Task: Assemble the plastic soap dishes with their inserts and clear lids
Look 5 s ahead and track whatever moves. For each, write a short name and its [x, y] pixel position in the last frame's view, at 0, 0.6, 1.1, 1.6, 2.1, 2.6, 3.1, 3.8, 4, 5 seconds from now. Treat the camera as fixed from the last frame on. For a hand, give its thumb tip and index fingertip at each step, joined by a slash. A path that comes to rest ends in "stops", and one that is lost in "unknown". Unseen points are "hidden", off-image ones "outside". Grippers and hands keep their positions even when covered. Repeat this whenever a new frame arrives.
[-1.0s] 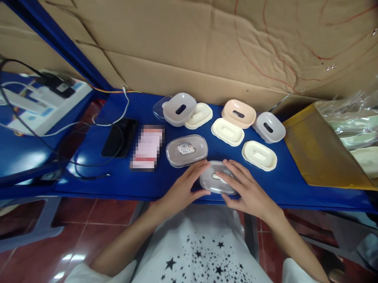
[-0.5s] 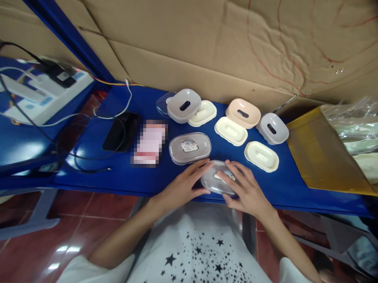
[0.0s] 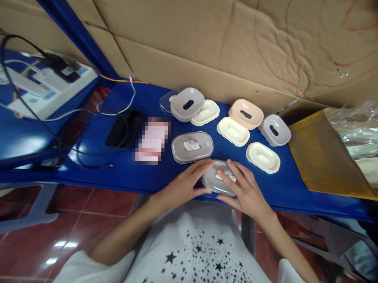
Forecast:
gray soap dish with cream base: [220, 178] [227, 168] [227, 159] [227, 152] stops
clear lid with sticker: [220, 175] [227, 166] [229, 157] [229, 149] stops
peach slotted soap dish insert: [246, 114] [246, 114] [246, 114] [246, 114] [246, 114] [246, 111] [244, 115] [238, 128] [240, 127] [213, 184]
left hand: [211, 190]/[216, 162] [211, 186]/[219, 169] [213, 181]/[224, 170] [215, 174]/[225, 163] [214, 174]/[226, 163] [221, 180]/[227, 172] [227, 166]/[234, 161] unknown
right hand: [219, 195]/[217, 172] [221, 183]/[225, 161] [273, 139]/[270, 137] [258, 142]/[254, 135] [244, 146]/[238, 143] [242, 133]/[243, 118] [249, 127]/[246, 123] [242, 145]/[239, 134] [243, 144]/[243, 128] [225, 200]/[211, 197]

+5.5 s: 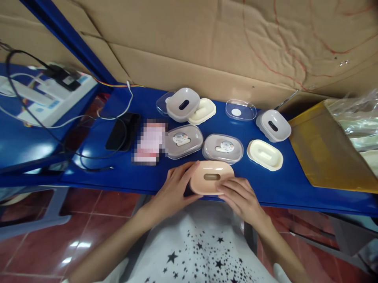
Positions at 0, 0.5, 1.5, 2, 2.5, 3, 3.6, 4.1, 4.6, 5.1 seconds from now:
peach slotted soap dish insert: [211, 177] [210, 176] [215, 161] [216, 150] [215, 146] stops
gray slotted soap dish insert: [274, 126] [274, 126] [274, 126] [274, 126] [273, 125] [241, 179] [224, 182] stops
cream soap dish base: [265, 155] [265, 155] [259, 157] [252, 166] [248, 171] [220, 181] hidden hidden hidden hidden
clear lid with sticker: [240, 110] [240, 110] [240, 110] [240, 110] [240, 110] [240, 110] [240, 110] [251, 127] [262, 166] [252, 156]
left hand: [201, 193]/[199, 162] [198, 190]/[203, 168] [206, 173]/[209, 163] [209, 159]/[210, 152] [232, 194]/[239, 182] [212, 196]/[219, 188] [209, 195]/[216, 182] [209, 195]/[215, 177] [210, 195]/[217, 177] [211, 197]/[217, 174]
right hand: [222, 194]/[216, 185] [221, 194]/[207, 188] [247, 135]/[241, 128] [252, 179]/[247, 167] [268, 137]/[275, 125] [252, 199]/[247, 191] [249, 165]/[244, 152] [251, 148]/[251, 144] [287, 169]/[280, 167] [253, 171]/[258, 153]

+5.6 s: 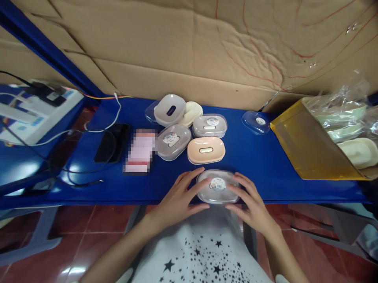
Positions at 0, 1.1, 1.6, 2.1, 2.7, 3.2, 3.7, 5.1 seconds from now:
gray slotted soap dish insert: [174, 142] [174, 141] [206, 141] [214, 137] stops
clear lid with sticker: [172, 139] [173, 139] [205, 137] [214, 134] stops
peach slotted soap dish insert: [206, 150] [206, 150] [225, 159] [247, 154] stops
gray slotted soap dish insert: [217, 188] [256, 166] [275, 150] stops
clear lid with sticker: [218, 185] [257, 162] [277, 146] stops
gray slotted soap dish insert: [170, 109] [170, 109] [170, 109] [174, 109] [165, 108] [171, 115] [183, 137] [202, 170]
cream soap dish base: [192, 113] [192, 113] [192, 113] [192, 113] [191, 113] [188, 168] [203, 168] hidden
left hand: [208, 205]/[211, 180] [179, 158]/[179, 141] [204, 158]/[212, 143] [172, 119]/[173, 111] [163, 111]/[165, 110] [177, 128]/[169, 120] [184, 143]/[181, 133] [193, 188]/[200, 177]
right hand: [230, 203]/[229, 186] [260, 180]/[267, 164] [217, 168]/[214, 147] [205, 166]/[196, 152] [180, 134]/[179, 121] [193, 187]/[196, 179] [214, 179]/[213, 168] [214, 184]/[211, 169]

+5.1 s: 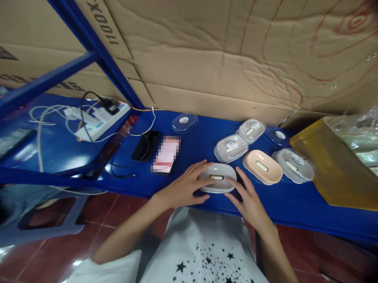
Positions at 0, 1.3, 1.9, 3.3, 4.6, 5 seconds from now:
peach slotted soap dish insert: [262, 167] [262, 165] [240, 180] [228, 176] [227, 187] [238, 178]
clear lid with sticker: [278, 136] [278, 136] [278, 136] [274, 134] [229, 185] [241, 175]
gray slotted soap dish insert: [217, 178] [199, 163] [204, 136] stops
left hand: [206, 194]/[214, 184] [197, 178]/[200, 167] [204, 151]/[211, 140] [217, 187]/[223, 178] [215, 196]/[221, 181] [204, 173]/[210, 158]
right hand: [227, 193]/[225, 178] [255, 187]/[254, 174] [262, 194]/[257, 183] [267, 141]/[274, 132] [231, 204]/[230, 185] [248, 192]/[240, 178]

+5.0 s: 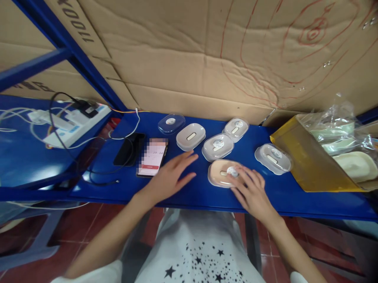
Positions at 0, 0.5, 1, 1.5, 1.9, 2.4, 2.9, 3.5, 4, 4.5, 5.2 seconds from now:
gray slotted soap dish insert: [218, 148] [218, 148] [218, 148] [221, 149] [219, 147] [219, 147] [219, 147] [217, 144] [220, 151] [216, 146] [218, 130]
clear lid with sticker: [218, 145] [218, 145] [218, 145] [221, 146] [219, 145] [219, 145] [219, 145] [218, 140] [219, 121] [214, 119] [214, 119]
peach slotted soap dish insert: [227, 175] [250, 147] stops
clear lid with sticker: [229, 171] [252, 143] stops
gray slotted soap dish insert: [191, 137] [191, 137] [191, 137] [196, 141] [189, 173] [204, 183] [198, 172] [195, 138] [192, 132] [195, 132] [188, 126]
clear lid with sticker: [171, 123] [174, 121] [176, 117] [196, 137] [188, 170] [203, 180] [198, 169] [193, 129] [191, 128] [169, 118] [169, 118]
left hand: [193, 172]/[198, 157] [177, 132]/[176, 119] [180, 126]/[176, 114] [196, 147]/[195, 132] [183, 185]/[188, 167] [200, 198]/[208, 181] [195, 184]/[199, 168] [196, 135]/[189, 123] [194, 138]/[194, 138] [198, 143]/[198, 139] [189, 137]/[197, 128]
right hand: [236, 187]/[228, 175] [234, 174]/[231, 162] [208, 173]/[203, 163] [216, 180]/[213, 169] [213, 182]/[209, 167] [218, 195]/[215, 175] [217, 183]/[214, 162] [219, 152]/[218, 141] [219, 132]/[216, 129] [213, 155]/[210, 149] [226, 127]/[217, 124]

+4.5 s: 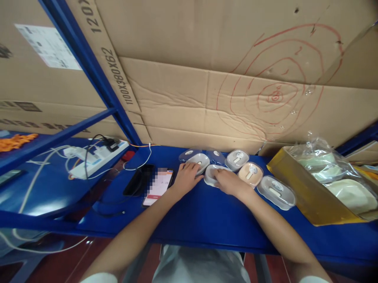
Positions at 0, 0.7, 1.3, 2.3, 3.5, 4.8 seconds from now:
gray soap dish with cream base: [237, 160] [237, 160] [232, 163] [225, 167] stops
clear lid with sticker: [237, 158] [237, 158] [233, 157] [226, 155] [230, 153] [239, 156]
gray slotted soap dish insert: [216, 175] [216, 162] [204, 160] stops
gray slotted soap dish insert: [198, 164] [192, 158] [185, 160] stops
left hand: [201, 173]/[200, 169] [193, 168]/[200, 159] [213, 189]/[218, 181] [214, 193]/[218, 188] [211, 192]/[216, 189] [210, 193]/[216, 189]
right hand: [215, 185]/[212, 179] [225, 158]/[217, 155] unknown

